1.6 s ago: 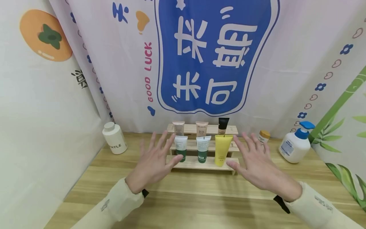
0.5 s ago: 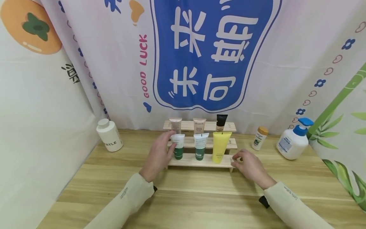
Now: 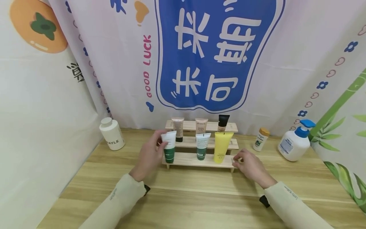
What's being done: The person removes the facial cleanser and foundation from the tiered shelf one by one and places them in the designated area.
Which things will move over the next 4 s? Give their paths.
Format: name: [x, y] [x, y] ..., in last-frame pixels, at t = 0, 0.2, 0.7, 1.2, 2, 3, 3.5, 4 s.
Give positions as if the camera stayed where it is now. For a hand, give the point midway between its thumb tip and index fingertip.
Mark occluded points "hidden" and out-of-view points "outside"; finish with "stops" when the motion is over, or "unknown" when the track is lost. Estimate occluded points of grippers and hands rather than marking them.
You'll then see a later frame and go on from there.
green and white cleanser tube: [169, 147] [156, 144] [153, 151] [157, 152] stops
green and white cleanser tube: [202, 146] [202, 146] [202, 146] [202, 146] [202, 146] [202, 146] [201, 147] [187, 147]
left hand: [162, 137] [150, 134] [148, 137] [153, 140] [149, 139] [195, 139] [197, 139] [182, 137]

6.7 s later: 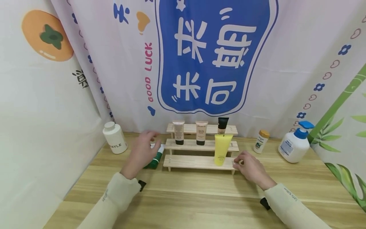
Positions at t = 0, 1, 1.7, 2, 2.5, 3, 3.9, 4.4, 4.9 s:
yellow cleanser tube: [222, 149] [222, 149] [222, 150] [220, 150] [203, 149] [174, 146] [131, 162] [134, 161] [133, 159]
left hand: [156, 137] [209, 142] [215, 141] [213, 141] [194, 140] [164, 137] [127, 145] [131, 149] [125, 163]

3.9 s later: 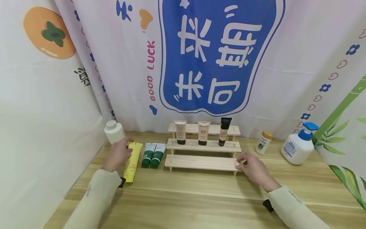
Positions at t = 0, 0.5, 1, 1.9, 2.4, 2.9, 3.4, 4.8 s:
yellow cleanser tube: [133, 162] [135, 161] [135, 159] [140, 154] stops
pale pink foundation tube with black cap: [181, 132] [181, 132] [181, 132] [181, 132] [181, 132] [182, 134] [167, 144] [144, 189]
left hand: [128, 144] [132, 148] [126, 162] [150, 136] [174, 126] [174, 128] [161, 136] [146, 177]

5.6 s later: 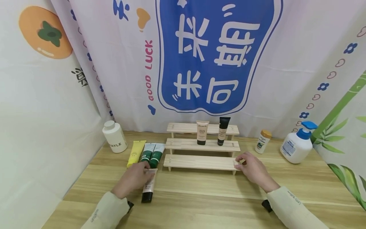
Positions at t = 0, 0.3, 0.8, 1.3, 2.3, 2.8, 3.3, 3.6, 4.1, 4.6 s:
beige BB cream tube with black cap: [202, 133] [202, 133] [202, 133] [202, 134] [155, 133] [134, 168] [137, 186] stops
left hand: [148, 171] [156, 157] [192, 127] [197, 128] [147, 127] [132, 152] [135, 170] [134, 171] [133, 168] [154, 148]

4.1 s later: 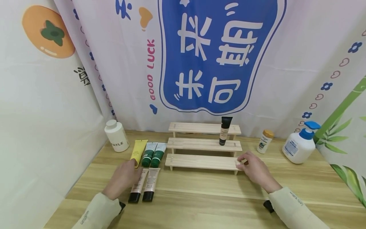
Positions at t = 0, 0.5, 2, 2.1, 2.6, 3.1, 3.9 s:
black and beige foundation tube: [224, 131] [224, 131] [224, 132] [224, 133] [202, 132] [153, 138] [123, 186]
left hand: [135, 167] [156, 147] [220, 124] [220, 125] [196, 122] [147, 127] [123, 167]

